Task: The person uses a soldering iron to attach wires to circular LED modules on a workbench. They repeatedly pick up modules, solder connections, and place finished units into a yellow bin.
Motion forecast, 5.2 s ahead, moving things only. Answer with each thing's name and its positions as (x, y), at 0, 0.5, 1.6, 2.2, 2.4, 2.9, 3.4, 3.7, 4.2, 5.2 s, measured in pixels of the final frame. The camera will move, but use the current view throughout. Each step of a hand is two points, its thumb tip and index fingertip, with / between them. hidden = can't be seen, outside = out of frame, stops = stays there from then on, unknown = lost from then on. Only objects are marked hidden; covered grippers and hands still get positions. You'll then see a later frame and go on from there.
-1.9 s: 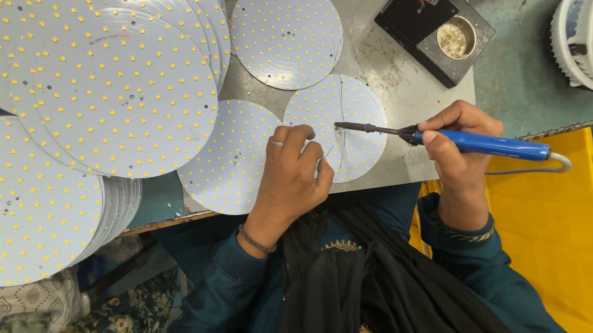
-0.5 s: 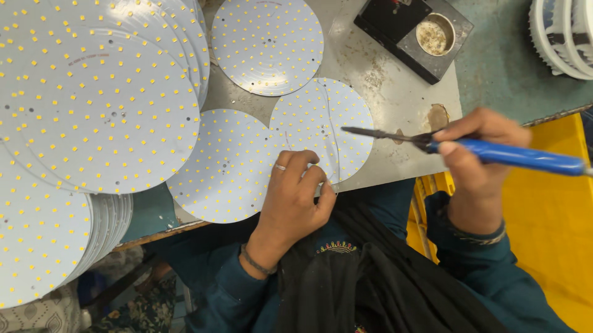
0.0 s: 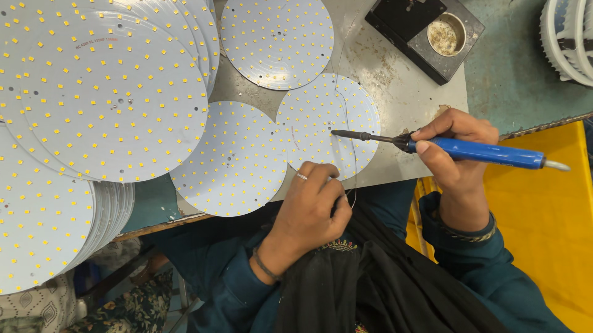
blue soldering iron: (443, 147) (555, 118) outside hidden hidden hidden hidden hidden hidden hidden
thin solder wire: (347, 125) (360, 120) hidden hidden hidden hidden hidden hidden hidden hidden
flat round LED board: (328, 127) (328, 127) (250, 166) (224, 228) (72, 32) hidden hidden hidden hidden hidden
flat round LED board: (277, 35) (277, 35) (287, 28) (336, 97) (353, 121) (90, 38) outside stops
LED module in white round housing: hidden hidden hidden hidden hidden hidden hidden hidden outside (323, 121)
left hand: (344, 199)/(339, 194) (371, 228)/(373, 220) (264, 220)/(267, 192) (203, 275)/(200, 249) (100, 109)/(90, 69) (132, 144)/(129, 107) (141, 103)/(88, 36) outside outside (316, 205)/(325, 182)
right hand: (421, 145)/(422, 139) (581, 109)/(557, 114) (289, 77)/(276, 19) (349, 181)/(329, 169) (386, 140)/(378, 141) (171, 100)/(98, 93) (112, 50)/(56, 2) (135, 79)/(92, 31) (295, 158)/(293, 124) (383, 143)/(408, 107)

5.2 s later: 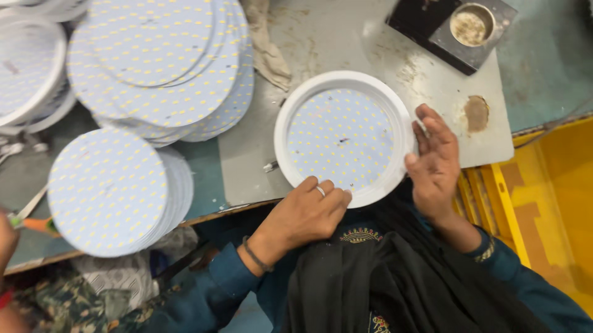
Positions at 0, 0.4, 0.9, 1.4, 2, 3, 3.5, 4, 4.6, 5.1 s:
blue soldering iron: hidden hidden hidden hidden hidden hidden outside (476, 148) (473, 153) (540, 132)
LED module in white round housing: (344, 139) (356, 147) (353, 158) (358, 144) (354, 143) (352, 139) (349, 138) (348, 137) (348, 137) (346, 141)
left hand: (341, 215)/(348, 194) (347, 154)/(347, 141) (346, 156)/(348, 158) (349, 147)/(351, 138) (356, 153)/(353, 153) (348, 150)/(346, 149) (346, 149)/(340, 151) stops
right hand: (408, 157)/(428, 120) (395, 177)/(411, 140) (382, 212)/(386, 198) (370, 211)/(376, 192) (365, 210)/(370, 194) outside outside (463, 130)/(461, 130) (449, 139)/(454, 137) (556, 114)/(549, 113)

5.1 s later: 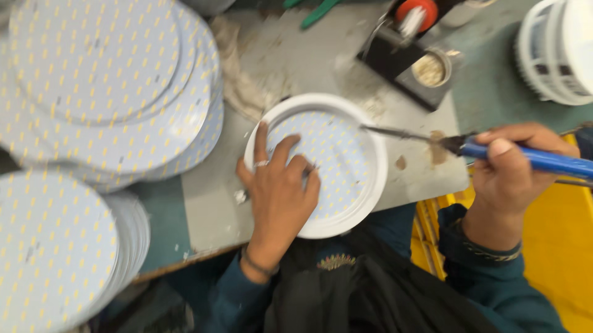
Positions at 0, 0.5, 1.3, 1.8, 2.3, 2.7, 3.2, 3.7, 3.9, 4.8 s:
blue soldering iron: (482, 150) (534, 149) (539, 138) (587, 140) (523, 166) (533, 142) (503, 137) (527, 161) (520, 183) (519, 184)
LED module in white round housing: (316, 166) (302, 152) stops
left hand: (312, 173)/(307, 172) (323, 203)/(322, 194) (368, 19)/(375, 43) (422, 7)/(419, 1) (278, 72)/(303, 70) (404, 88)/(400, 89) (364, 93)/(354, 91) (324, 30)/(329, 25) (343, 110)/(351, 88) (306, 232)/(303, 208)
right hand: (504, 143)/(496, 140) (556, 143)/(542, 147) (488, 167)/(534, 150) (547, 153)/(575, 154) (511, 191)/(523, 175) (472, 182)/(518, 154) (446, 155)/(481, 145) (522, 185)/(535, 161) (539, 190)/(526, 178) (535, 184)/(532, 178)

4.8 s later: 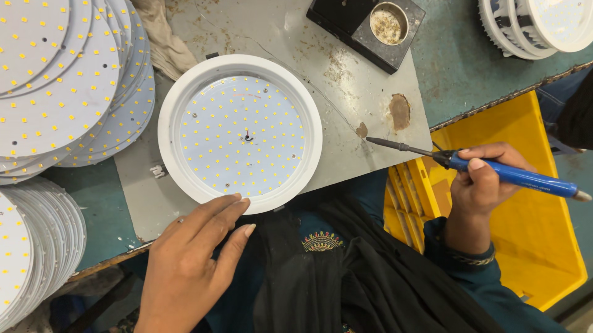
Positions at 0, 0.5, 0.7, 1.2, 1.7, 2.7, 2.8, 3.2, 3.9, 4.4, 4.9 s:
blue soldering iron: (468, 164) (463, 157) (468, 157) (336, 126) (342, 156) (337, 149) (337, 149) (331, 152) (348, 143) (390, 127) (396, 155)
LED module in white round housing: (240, 134) (241, 140) (250, 139) (269, 165) (262, 155) (266, 148) (265, 149) (266, 145) (255, 162) stops
left hand: (249, 229)/(244, 203) (286, 216)/(278, 188) (247, 216)/(263, 204) (192, 173)/(208, 171) (261, 173)/(265, 154) (262, 163)/(260, 161) (261, 161)/(259, 160) (261, 156)/(255, 159) (249, 177)/(246, 174) (245, 175)/(241, 175) (242, 176)/(240, 176)
right hand: (482, 163)/(479, 157) (490, 158)/(478, 154) (500, 156)/(484, 157) (362, 164)/(352, 123) (351, 206)/(351, 172) (339, 194)/(344, 163) (339, 194)/(344, 163) (331, 193)/(336, 162) (356, 189)/(356, 158) (397, 173)/(406, 140) (442, 186)/(423, 144)

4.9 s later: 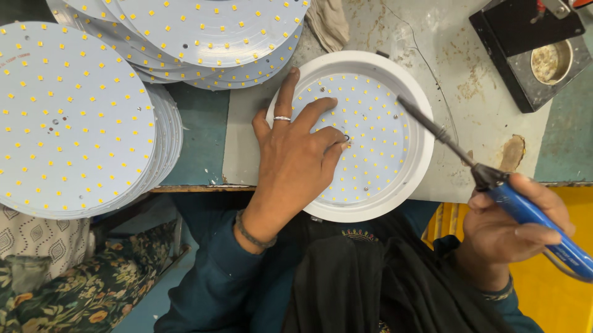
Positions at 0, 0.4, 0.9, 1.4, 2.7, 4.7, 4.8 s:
blue soldering iron: (500, 188) (479, 197) (465, 192) (469, 198) (515, 191) (446, 163) (454, 164)
right hand: (550, 236)/(532, 188) (519, 208)/(516, 193) (491, 195)/(486, 182) (494, 202)/(507, 188) (554, 207)/(554, 182) (407, 185)/(429, 173) (410, 182)/(433, 171)

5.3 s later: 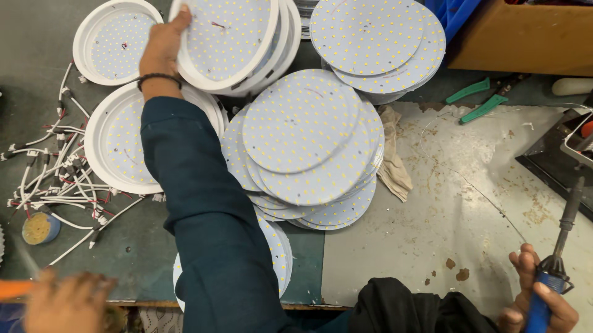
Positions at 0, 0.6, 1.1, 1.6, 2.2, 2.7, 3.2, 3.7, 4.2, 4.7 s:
blue soldering iron: (551, 276) outside outside outside outside outside outside outside outside outside
stack of white LED housings: (228, 35) (173, 16) (317, 133) (428, 202) (480, 275) (487, 271) (486, 273) (488, 275) (489, 273) (485, 271)
left hand: outside outside (246, 127)/(245, 117) (376, 221)/(352, 207) (462, 319)/(464, 297) (470, 281)/(477, 275) (473, 274)/(470, 275) (474, 281)/(467, 279) (466, 273)/(464, 272) (485, 291)/(485, 289)
right hand: (509, 297)/(534, 282) outside/(572, 318) outside outside (543, 318)/outside (552, 308)/outside (549, 310)/outside (550, 321)/outside (552, 323)/outside (548, 322)/outside

